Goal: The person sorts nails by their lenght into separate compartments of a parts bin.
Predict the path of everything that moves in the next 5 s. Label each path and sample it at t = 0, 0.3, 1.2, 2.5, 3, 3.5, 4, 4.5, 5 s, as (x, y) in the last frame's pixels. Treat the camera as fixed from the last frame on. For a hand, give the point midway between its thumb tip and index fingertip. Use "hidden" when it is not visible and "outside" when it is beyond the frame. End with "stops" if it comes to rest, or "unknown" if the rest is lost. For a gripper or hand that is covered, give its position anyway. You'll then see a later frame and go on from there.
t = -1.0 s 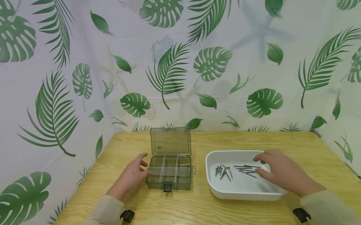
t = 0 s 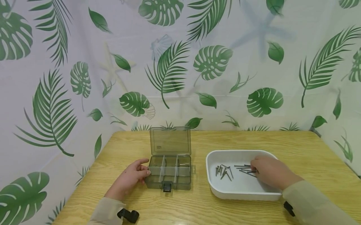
long dark nail: (252, 171) (249, 170) (240, 166) (187, 167) (181, 179) stops
right hand: (254, 167) (254, 168) (241, 163) (192, 163) (189, 166) (202, 163) (230, 159) (244, 164) (248, 170)

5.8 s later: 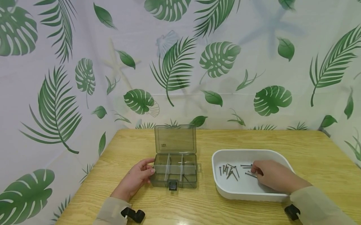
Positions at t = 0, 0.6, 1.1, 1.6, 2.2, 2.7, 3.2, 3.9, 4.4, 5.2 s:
long dark nail: (253, 174) (244, 165) (227, 165) (201, 168) (190, 178) stops
right hand: (254, 170) (245, 163) (228, 161) (204, 164) (193, 163) (200, 162) (219, 160) (246, 165) (253, 172) (253, 172)

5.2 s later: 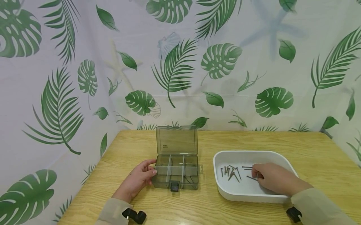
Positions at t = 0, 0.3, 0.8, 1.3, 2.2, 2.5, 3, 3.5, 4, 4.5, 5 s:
long dark nail: (254, 179) (254, 178) (251, 173) (236, 168) (201, 167) (193, 169) (191, 181) stops
right hand: (254, 173) (255, 174) (251, 169) (239, 164) (204, 162) (197, 163) (199, 164) (220, 160) (245, 164) (255, 166) (254, 171)

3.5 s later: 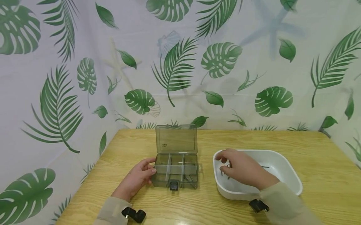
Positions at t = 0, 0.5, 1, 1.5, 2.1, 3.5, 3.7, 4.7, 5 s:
long dark nail: (251, 168) (251, 168) (251, 168) (251, 171) (254, 179) (215, 159) (205, 159) (188, 154) (187, 161)
right hand: (220, 160) (244, 163) (254, 165) (254, 170) (256, 174) (216, 154) (209, 154) (194, 151) (197, 152)

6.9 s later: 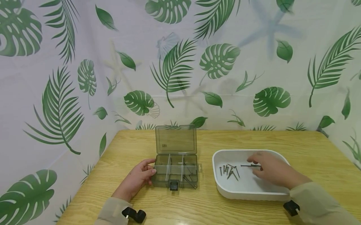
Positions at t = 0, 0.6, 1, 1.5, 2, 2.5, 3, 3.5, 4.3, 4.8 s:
long dark nail: (257, 166) (256, 166) (253, 165) (249, 164) (245, 162) (226, 159) (202, 158) (190, 157) hidden hidden
long dark nail: (248, 166) (250, 169) (251, 172) (251, 173) (251, 173) (251, 173) (251, 173) (251, 173) (251, 173) hidden
right hand: (249, 161) (253, 166) (255, 168) (253, 165) (243, 158) (226, 154) (205, 154) (195, 153) (197, 152) (211, 153)

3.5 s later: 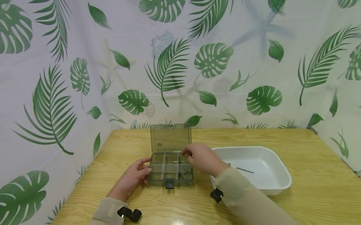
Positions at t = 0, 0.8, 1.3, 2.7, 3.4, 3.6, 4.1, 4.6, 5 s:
long dark nail: (245, 170) (245, 170) hidden (243, 170) (244, 170) (243, 168) (226, 162) (208, 158) (193, 156)
right hand: (190, 152) (192, 151) (205, 151) (242, 167) (243, 166) (241, 163) (228, 158) (211, 154) (198, 152)

